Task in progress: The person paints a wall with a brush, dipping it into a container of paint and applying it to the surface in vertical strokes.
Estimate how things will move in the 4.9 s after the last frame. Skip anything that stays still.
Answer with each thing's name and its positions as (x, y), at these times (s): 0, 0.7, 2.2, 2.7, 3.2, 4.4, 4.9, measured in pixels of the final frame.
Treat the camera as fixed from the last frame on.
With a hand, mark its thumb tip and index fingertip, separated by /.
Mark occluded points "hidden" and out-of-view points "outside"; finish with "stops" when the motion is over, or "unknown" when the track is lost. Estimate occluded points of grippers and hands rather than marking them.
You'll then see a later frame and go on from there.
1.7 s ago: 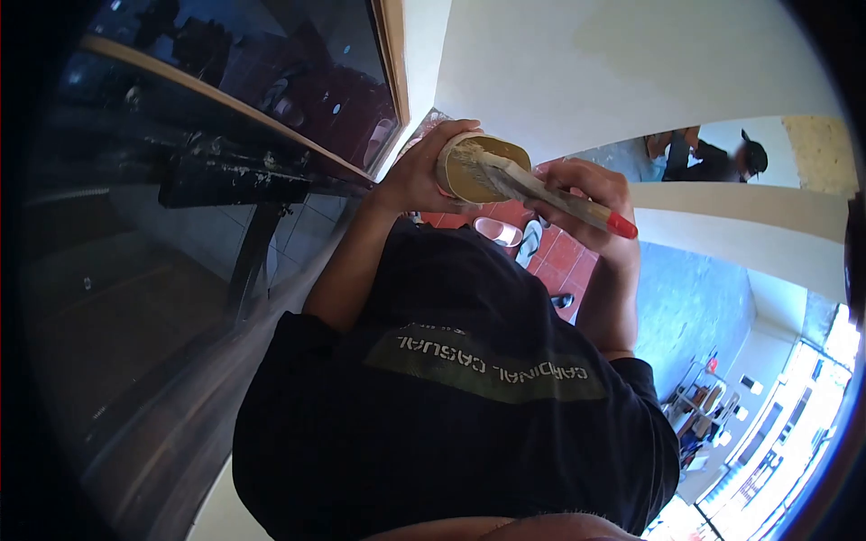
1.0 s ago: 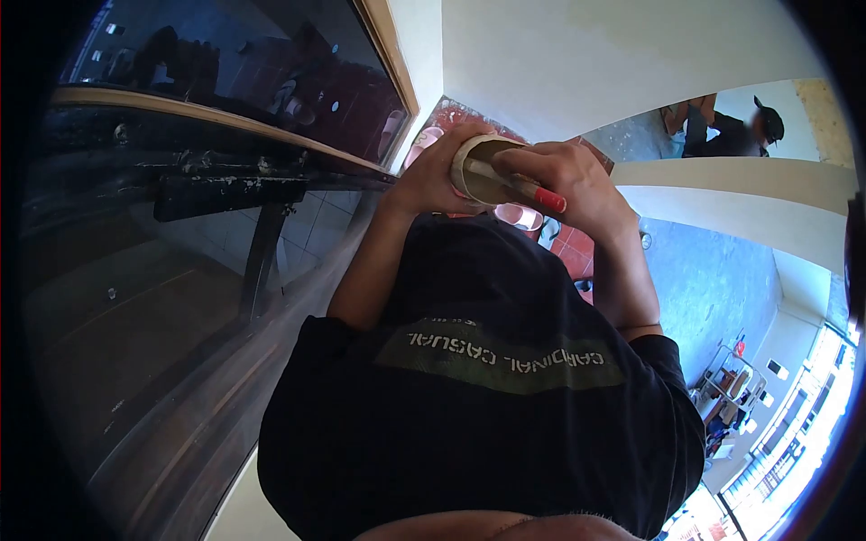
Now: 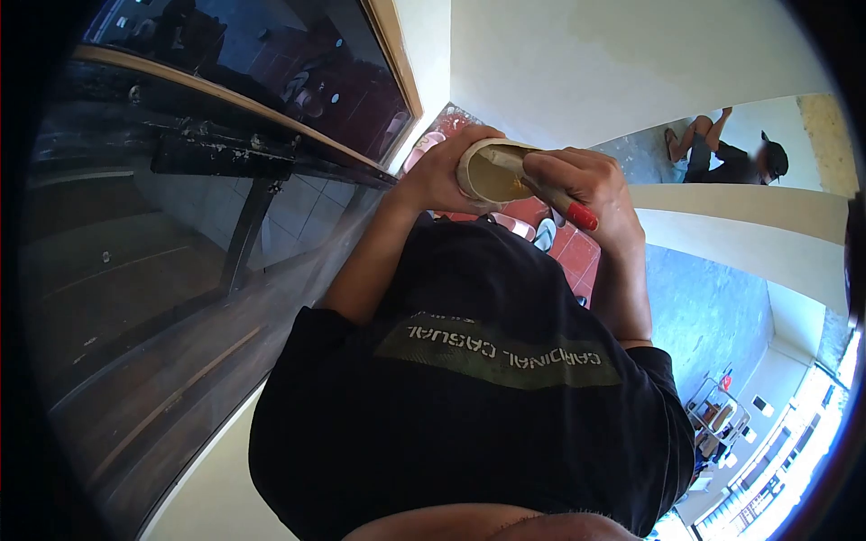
small plastic paint container: (495, 172) (508, 158) (496, 174) (525, 200) (572, 222) (517, 84) (469, 39)
paintbrush with red-tipped handle: (544, 192) (577, 180) (581, 178) (604, 197) (637, 225) (591, 87) (572, 6)
left hand: (495, 213)/(501, 137) (500, 204)/(501, 113) (500, 214)/(503, 131) (533, 235)/(536, 156) (579, 253)/(586, 177) (520, 125)/(516, 53) (470, 79)/(462, 13)
right hand: (537, 190)/(531, 164) (579, 191)/(592, 177) (577, 188)/(597, 174) (602, 209)/(616, 180) (640, 233)/(647, 213) (611, 91)/(593, 72) (588, 11)/outside

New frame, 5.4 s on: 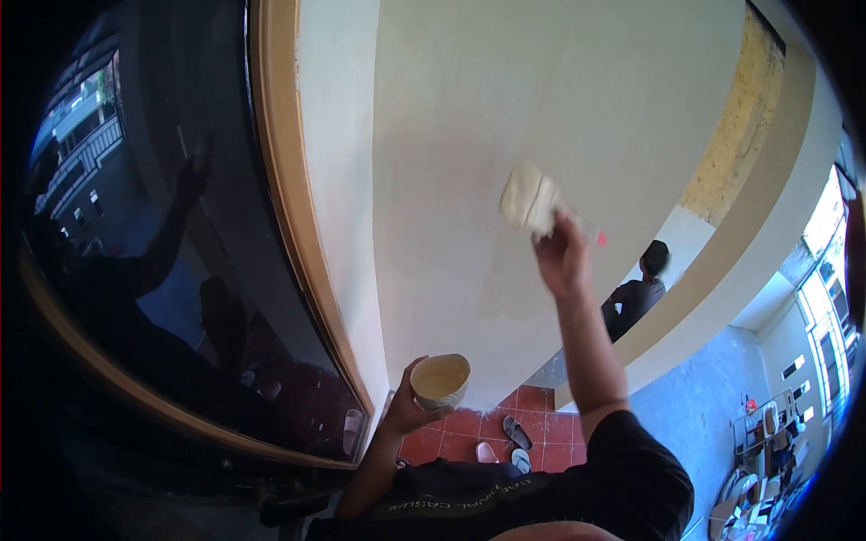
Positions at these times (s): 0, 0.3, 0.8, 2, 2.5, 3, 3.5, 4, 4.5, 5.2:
small plastic paint container: (440, 383) (437, 388) (435, 392) (439, 388) (438, 389) (433, 390) (431, 390) (430, 390) (420, 390) (415, 401)
paintbrush with red-tipped handle: (552, 211) (577, 93) (506, 155) (510, 99) (488, 230) (520, 132) (473, 275) (493, 211) (493, 218) (486, 350)
left hand: (451, 413)/(427, 358) (446, 419)/(423, 364) (444, 423)/(422, 367) (447, 420)/(425, 363) (445, 420)/(424, 364) (443, 419)/(420, 363) (443, 418)/(416, 363) (440, 418)/(416, 364) (432, 418)/(404, 365) (426, 427)/(402, 380)
right hand: (562, 213)/(557, 201) (569, 96)/(576, 83) (513, 159)/(499, 146) (510, 96)/(508, 82) (494, 238)/(481, 226) (513, 125)/(508, 112) (481, 276)/(472, 265) (494, 222)/(484, 209) (498, 233)/(489, 215) (483, 339)/(480, 342)

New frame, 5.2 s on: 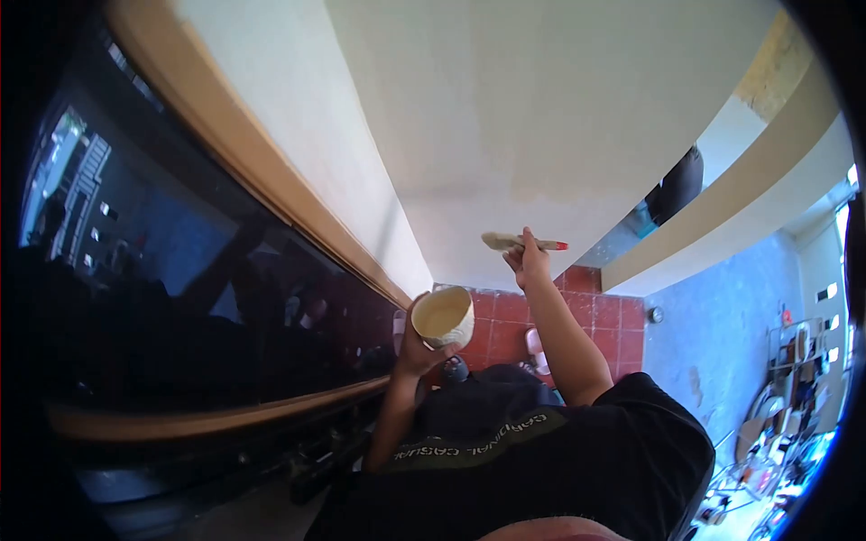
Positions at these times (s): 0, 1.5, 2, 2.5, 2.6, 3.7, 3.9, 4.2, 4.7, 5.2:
small plastic paint container: (444, 319) (448, 343) (455, 338) (453, 339) (451, 339) (464, 323) (467, 327) stops
paintbrush with red-tipped handle: (522, 243) (493, 189) (499, 189) (482, 229) (484, 211) outside (503, 55) outside outside (506, 88)
left hand: (458, 349)/(428, 296) (460, 374)/(436, 318) (469, 369)/(452, 315) (465, 370)/(446, 317) (461, 371)/(440, 318) (476, 355)/(442, 298) (480, 358)/(446, 302) (480, 361)/(442, 305) stops
right hand: (518, 231)/(516, 234) (482, 186)/(491, 187) (491, 181)/(494, 183) (477, 214)/(481, 215) (477, 200)/(483, 200) outside (518, 66)/(484, 51) outside (539, 3)/outside outside

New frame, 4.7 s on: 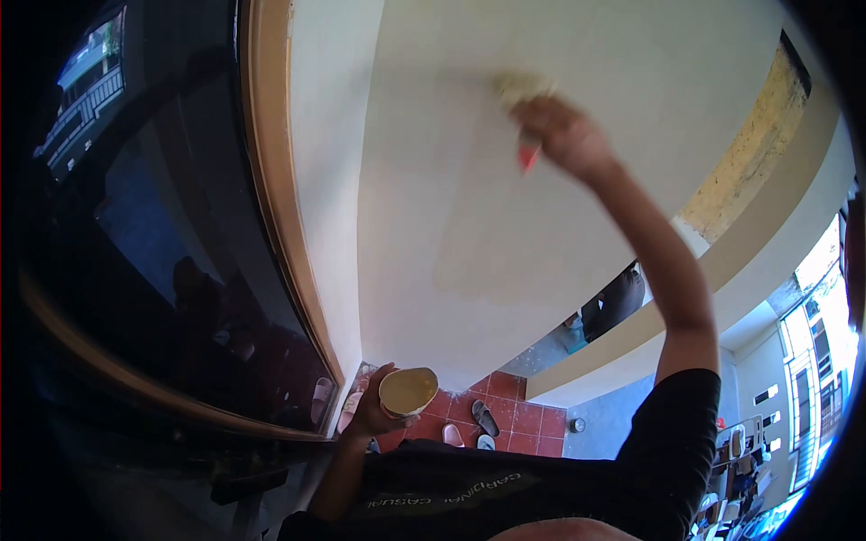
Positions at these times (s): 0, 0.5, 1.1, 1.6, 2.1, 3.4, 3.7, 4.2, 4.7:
small plastic paint container: (407, 394) (408, 395) (391, 402) (393, 396) (391, 391) (381, 400) (374, 405) (373, 394) (378, 389)
paintbrush with red-tipped handle: (526, 119) (488, 197) (452, 267) (526, 144) (480, 212) (446, 276) (427, 303) (543, 79) (494, 120)
left hand: (416, 423)/(392, 368) (417, 426)/(392, 367) (402, 428)/(372, 375) (405, 425)/(375, 371) (403, 419)/(373, 364) (390, 428)/(366, 375) (384, 431)/(361, 382) (383, 424)/(357, 370) (390, 422)/(362, 364)
right hand: (535, 136)/(515, 115) (530, 63)/(528, 49) (458, 272)/(451, 266) (522, 159)/(511, 145) (480, 222)/(476, 210) (442, 290)/(437, 282) (432, 307)/(425, 300) (534, 93)/(529, 74) (484, 129)/(488, 124)

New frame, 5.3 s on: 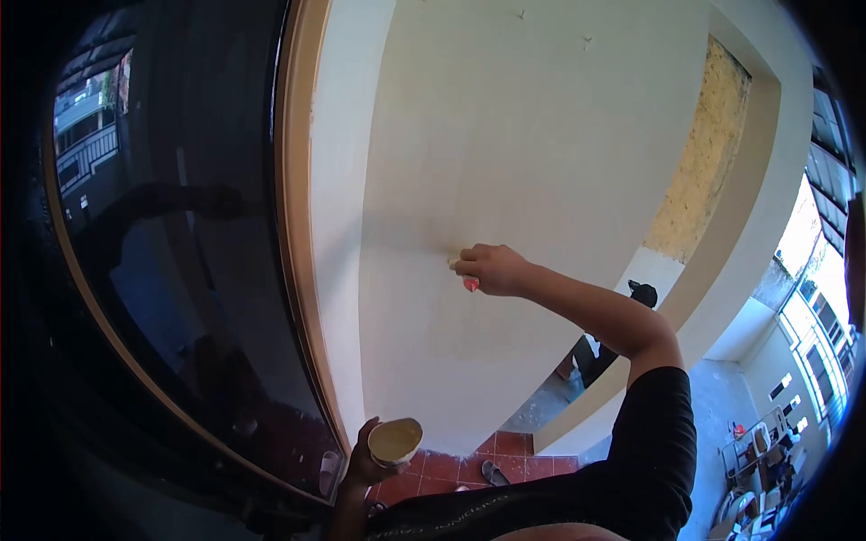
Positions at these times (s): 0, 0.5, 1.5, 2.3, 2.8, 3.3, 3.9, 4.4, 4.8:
paintbrush with red-tipped handle: (464, 272) (497, 201) (468, 326) (440, 341) (436, 332) (428, 372) (481, 264) (432, 387) (448, 376)
right hand: (475, 266)/(460, 256) (499, 221)/(486, 209) (467, 338)/(460, 330) (441, 352)/(434, 344) (440, 338)/(434, 331) (433, 377)/(426, 372) (479, 281)/(469, 271) (435, 392)/(430, 388) (452, 379)/(447, 375)

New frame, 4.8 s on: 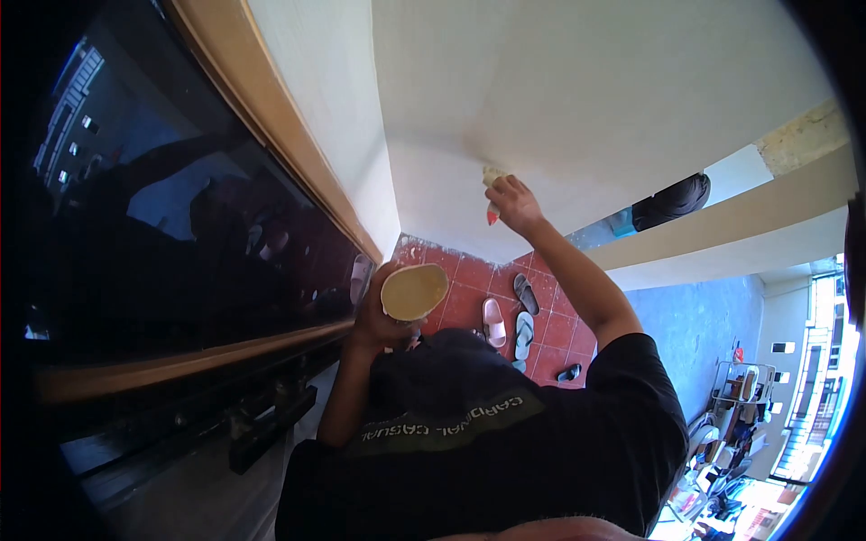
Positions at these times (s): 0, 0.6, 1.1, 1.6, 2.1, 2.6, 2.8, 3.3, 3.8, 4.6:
paintbrush with red-tipped handle: (494, 193) outside (493, 162) hidden (546, 19) hidden outside outside outside (465, 186)
right hand: (497, 198)/(493, 192) outside (502, 164)/(490, 159) unknown

